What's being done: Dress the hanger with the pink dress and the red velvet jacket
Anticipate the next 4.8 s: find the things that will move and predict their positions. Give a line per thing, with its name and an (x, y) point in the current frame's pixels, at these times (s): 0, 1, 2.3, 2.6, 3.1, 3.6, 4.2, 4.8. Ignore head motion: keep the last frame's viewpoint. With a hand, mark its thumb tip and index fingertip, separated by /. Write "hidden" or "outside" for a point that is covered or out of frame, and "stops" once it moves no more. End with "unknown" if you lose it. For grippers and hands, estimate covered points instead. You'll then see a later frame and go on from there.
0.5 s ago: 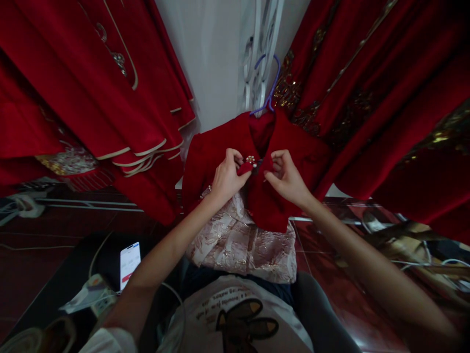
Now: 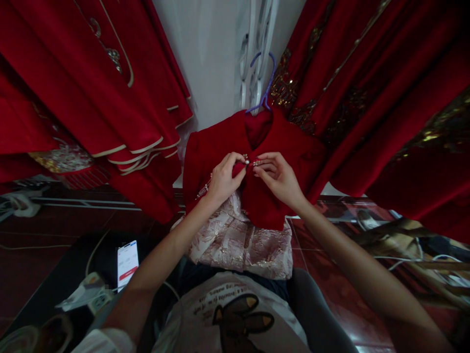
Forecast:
red velvet jacket: (253, 162) (254, 163) (254, 168) (256, 172) (254, 173) (255, 171) (253, 168) (251, 166)
left hand: (242, 167)/(244, 163) (252, 169)/(252, 168) (244, 187)/(249, 184) (225, 179)/(240, 187) (223, 179)/(223, 181) (220, 179)/(216, 177) (219, 171)/(220, 172) (223, 178)/(223, 173)
right hand: (256, 170)/(261, 161) (258, 166)/(259, 156) (271, 189)/(269, 177) (264, 204)/(256, 194) (243, 203)/(248, 194) (245, 205)/(247, 194) (229, 179)/(228, 173) (228, 175)/(226, 168)

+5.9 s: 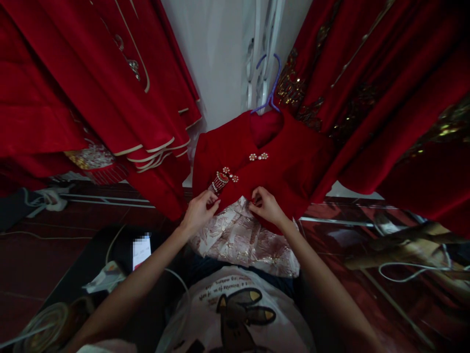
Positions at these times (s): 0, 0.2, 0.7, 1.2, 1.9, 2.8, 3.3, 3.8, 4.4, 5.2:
left hand: (218, 203)/(216, 203) (228, 214)/(229, 216) (237, 215)/(236, 209) (234, 210)/(234, 208) (232, 207)/(234, 204) (235, 209)/(235, 205) (223, 197)/(222, 193) (236, 209)/(234, 206) (237, 210)/(237, 205) (232, 176)/(231, 174)
right hand: (252, 205)/(253, 200) (264, 205)/(265, 201) (248, 212)/(250, 205) (239, 207)/(237, 204) (242, 205)/(240, 203) (240, 204)/(238, 203) (251, 196)/(249, 194) (245, 208)/(244, 204) (244, 209)/(246, 209) (256, 211)/(256, 211)

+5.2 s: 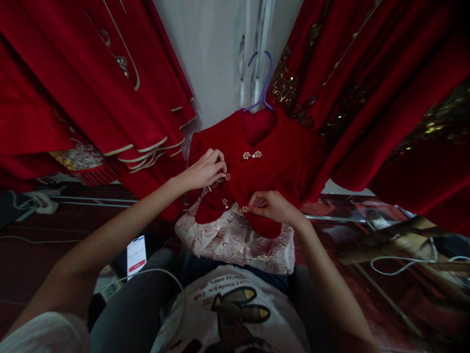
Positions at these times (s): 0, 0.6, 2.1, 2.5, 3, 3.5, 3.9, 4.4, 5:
pink brocade dress: (235, 241) (235, 241) (235, 241) (235, 241) (241, 213) (241, 213) (242, 214) (241, 221) (242, 219)
red velvet jacket: (252, 169) (253, 169) (254, 161) (259, 138) (255, 148) (199, 184) stops
purple wire hanger: (261, 104) (261, 104) (261, 104) (261, 104) (261, 104) (261, 104) (261, 104) (257, 122) (255, 125)
left hand: (226, 175)/(226, 173) (225, 174)/(227, 175) (236, 151)/(233, 154) (227, 132)/(226, 134) (208, 128)/(207, 138) (210, 135)/(213, 135) (196, 148)/(193, 152) (243, 165)/(242, 165) (224, 164)/(221, 170)
right hand: (251, 209)/(251, 209) (249, 210)/(248, 210) (252, 145)/(270, 135) (286, 137)/(307, 134) (296, 149)/(315, 150) (319, 139)/(313, 137) (331, 154)/(329, 152) (316, 170)/(312, 171) (361, 173)/(361, 171)

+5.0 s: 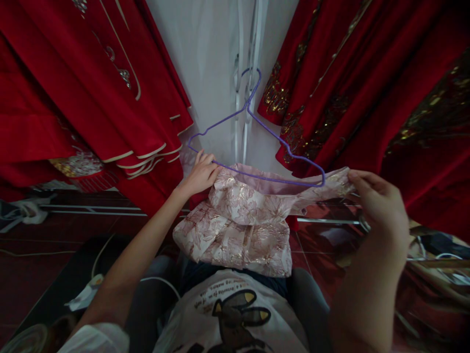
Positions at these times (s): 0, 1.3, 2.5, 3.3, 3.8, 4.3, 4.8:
pink brocade dress: (239, 222) (237, 217) (236, 211) (237, 214) (239, 217) (234, 237) (234, 237)
red velvet jacket: (198, 199) (198, 199) (197, 191) (205, 162) (220, 159) (219, 158) (225, 150)
left hand: (222, 169)/(218, 175) (180, 157)/(182, 163) (204, 173)/(201, 168) (212, 127)/(212, 130) (233, 157)/(230, 158) (222, 149)/(220, 151) (217, 148)/(214, 149)
right hand: (346, 175)/(346, 173) (301, 133)/(300, 135) (296, 137)/(297, 141) (295, 136)/(296, 137) (289, 130)/(294, 141) (253, 145)/(256, 145) (289, 133)/(291, 125)

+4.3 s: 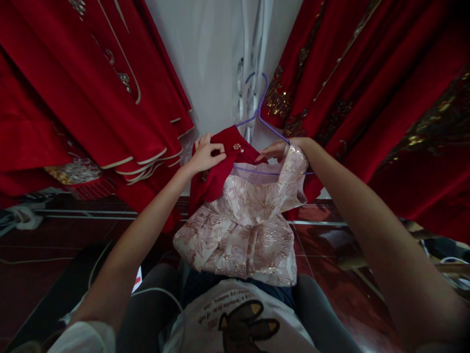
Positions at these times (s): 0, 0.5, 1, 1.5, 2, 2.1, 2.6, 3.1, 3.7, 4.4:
red velvet jacket: (222, 164) (229, 156) (242, 156) (251, 162) (254, 173) stops
purple wire hanger: (258, 135) (256, 134) (258, 134) (260, 119) stops
left hand: (225, 154)/(223, 156) (221, 153)/(217, 154) (222, 157)/(218, 157) (241, 193)/(242, 196) (240, 179)/(230, 175) (237, 178)/(229, 175) (244, 181)/(242, 174) (246, 179)/(247, 172) (251, 172)/(247, 172) (250, 174)/(250, 175)
right hand: (257, 150)/(260, 150) (293, 138)/(295, 129) (351, 166)/(329, 154) (276, 185)/(273, 173) (257, 191)/(264, 174) (258, 189)/(265, 171) (253, 184)/(255, 168) (255, 168)/(253, 164) (255, 168)/(252, 159) (252, 172)/(252, 162)

